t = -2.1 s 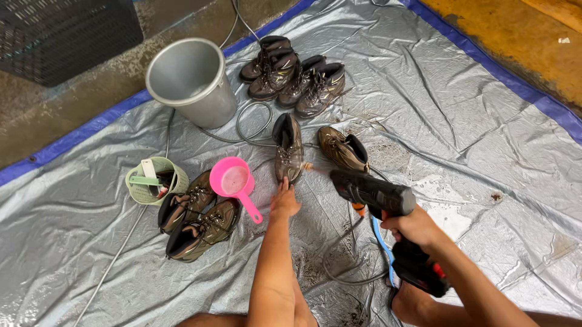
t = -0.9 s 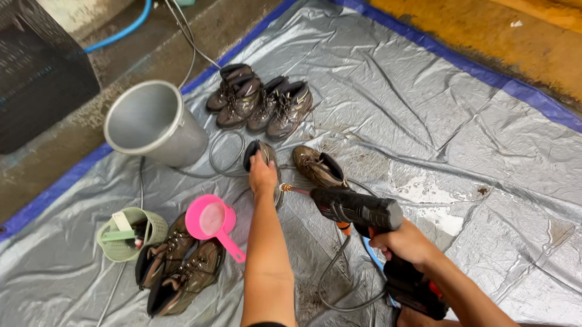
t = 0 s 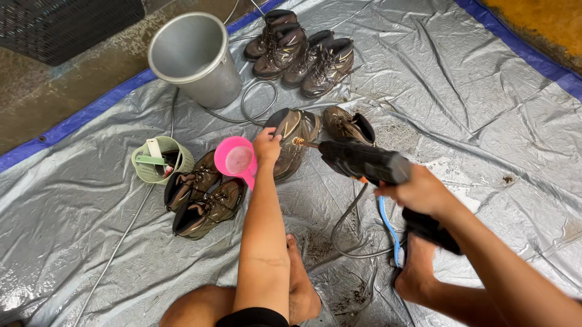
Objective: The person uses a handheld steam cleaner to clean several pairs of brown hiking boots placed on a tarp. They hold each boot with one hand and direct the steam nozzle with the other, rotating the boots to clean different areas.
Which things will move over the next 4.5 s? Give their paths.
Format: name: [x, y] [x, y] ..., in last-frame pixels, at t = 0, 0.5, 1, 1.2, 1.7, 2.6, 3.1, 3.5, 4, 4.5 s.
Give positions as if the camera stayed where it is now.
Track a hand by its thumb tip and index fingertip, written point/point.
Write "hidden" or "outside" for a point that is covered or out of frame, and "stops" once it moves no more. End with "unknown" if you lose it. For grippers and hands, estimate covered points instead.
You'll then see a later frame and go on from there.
black handheld steam cleaner gun: [371, 165] [379, 163] [404, 172] [398, 170] [399, 171] [400, 172] [397, 172] stops
brown hiking boot: [292, 142] [283, 142] [283, 141] [290, 140] [296, 142] [297, 142] [297, 143] [301, 147] [301, 147] [301, 161]
left hand: [279, 136]/[276, 130] [270, 138]/[267, 132] [279, 135]/[271, 130] [283, 135]/[278, 132] [291, 137]/[286, 133] [289, 138]/[285, 134] [291, 140]/[288, 135] [297, 144]/[296, 138] [299, 146]/[300, 141] [297, 165]/[289, 164]
right hand: [374, 194]/[385, 194] [388, 192]/[393, 184] [402, 209]/[402, 200] [396, 206]/[395, 200] [396, 206]/[396, 202] [395, 206]/[398, 207] [395, 207]/[395, 204] [396, 207]/[396, 205] [395, 203]/[398, 207] [396, 203]/[395, 197]

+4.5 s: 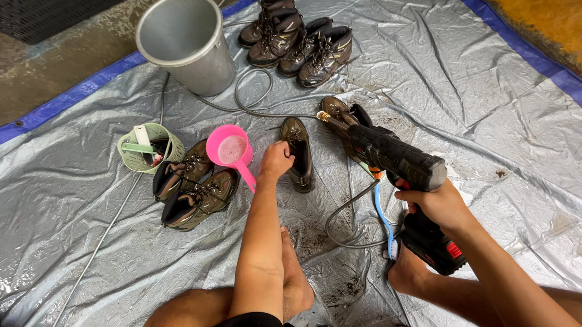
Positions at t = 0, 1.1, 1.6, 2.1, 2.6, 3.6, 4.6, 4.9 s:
black handheld steam cleaner gun: [398, 161] [402, 165] [396, 177] [396, 176] [395, 176] [363, 193] [380, 175] [372, 159]
brown hiking boot: [297, 153] [297, 153] [294, 155] [294, 154] [295, 154] [296, 154] [295, 99] [276, 63]
left hand: [293, 158]/[285, 156] [300, 148]/[292, 139] [303, 183]/[286, 140] [306, 180]/[280, 141] [302, 161]/[285, 136] [310, 170]/[291, 136] [309, 149]/[297, 95] [297, 126]/[283, 68]
right hand: [397, 198]/[396, 191] [396, 199]/[400, 200] [398, 212]/[400, 207] [396, 209]/[397, 203] [396, 210]/[396, 202] [363, 223]/[373, 230] [376, 208]/[378, 205] [365, 197]/[368, 195]

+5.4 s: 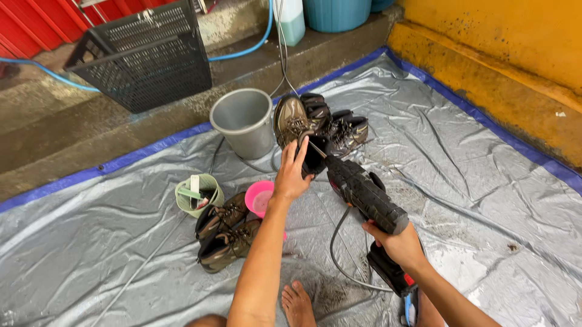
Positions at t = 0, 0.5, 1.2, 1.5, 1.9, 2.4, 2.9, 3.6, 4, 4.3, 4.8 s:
black handheld steam cleaner gun: [366, 196] [367, 198] [383, 199] [384, 197] [390, 195] [396, 196] [385, 202] [389, 209] [396, 207] [404, 209] [410, 221]
brown hiking boot: [298, 134] [297, 126] [292, 107] [293, 99] [295, 93] [297, 96] [300, 113] [306, 117] [308, 110] [303, 111] [305, 185]
left hand: [312, 178]/[306, 138] [309, 170]/[305, 136] [290, 156]/[310, 141] [292, 146]/[311, 136] [297, 138]/[314, 128] [303, 133]/[318, 124] [310, 162]/[318, 136] [308, 163]/[322, 141] [296, 157]/[322, 142] [302, 158]/[318, 134] [317, 204]/[301, 173]
right hand: [366, 227]/[369, 229] [362, 231]/[369, 230] [377, 231]/[380, 229] [377, 229]/[380, 226] [379, 227]/[383, 225] [383, 228]/[387, 226] [380, 233]/[384, 234] [382, 236]/[385, 237] [390, 235]/[395, 236] [400, 237]/[406, 238] [414, 250]/[421, 251]

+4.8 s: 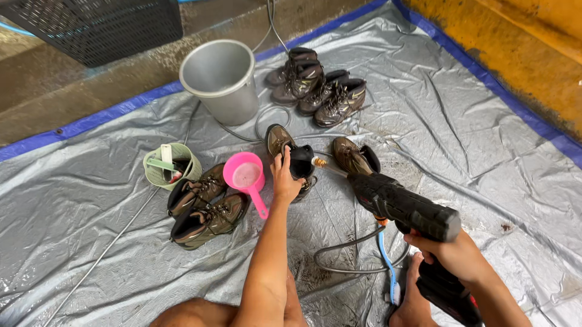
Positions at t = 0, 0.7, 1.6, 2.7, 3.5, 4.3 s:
black handheld steam cleaner gun: [406, 208] [391, 210] [413, 223] [404, 211] [398, 220] [368, 188]
brown hiking boot: [290, 159] [293, 175] [297, 163] [290, 159] [294, 173] [299, 171]
left hand: [303, 180]/[286, 146] [315, 188]/[308, 187] [297, 151]/[288, 154] [305, 155]/[291, 138] [292, 202]/[273, 184] [294, 185]/[277, 183]
right hand: [407, 240]/[414, 242] [395, 242]/[414, 245] [425, 257]/[438, 260] [416, 245]/[432, 247] [399, 254]/[405, 250] [364, 213]/[374, 223]

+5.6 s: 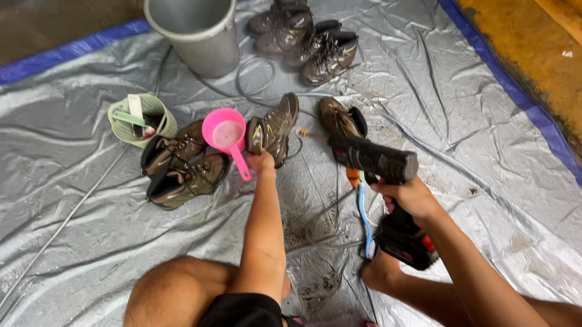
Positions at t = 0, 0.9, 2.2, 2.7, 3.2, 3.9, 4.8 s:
black handheld steam cleaner gun: [377, 163] [379, 167] [371, 173] [370, 173] [357, 154] [370, 149] [368, 144]
left hand: [266, 145]/[252, 148] [282, 168]/[262, 153] [285, 161]/[288, 144] [291, 177]/[286, 145] [282, 159]/[286, 139] [282, 146]/[262, 157] [288, 147]/[256, 156]
right hand: [375, 188]/[382, 192] [378, 193]/[387, 194] [373, 202]/[380, 207] [372, 199]/[381, 207] [356, 179]/[364, 181] [359, 175]/[365, 181] [359, 169]/[366, 176]

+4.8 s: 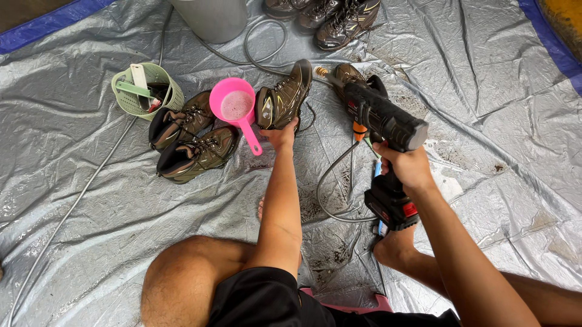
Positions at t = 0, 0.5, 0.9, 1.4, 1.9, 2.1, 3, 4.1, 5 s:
black handheld steam cleaner gun: [386, 118] [381, 156] [370, 168] [389, 146] [381, 159] [376, 157] [382, 169] [386, 172] [400, 153]
brown hiking boot: [284, 96] [283, 97] [284, 96] [284, 87] [283, 87] [284, 90] [282, 89] [283, 89] [287, 85]
left hand: [298, 119]/[264, 130] [302, 113]/[257, 133] [299, 121]/[263, 131] [294, 107]/[267, 123] [298, 135]/[290, 115] [294, 140]/[291, 116] [298, 125]/[291, 123] [288, 120]/[289, 125] [304, 102]/[277, 108]
right hand: [374, 145]/[382, 153] [367, 184]/[375, 197] [363, 196]/[370, 207] [385, 176]/[397, 190] [382, 188]/[392, 198] [381, 182]/[393, 186] [377, 200]/[382, 203] [377, 201]/[384, 208] [389, 180]/[396, 191]

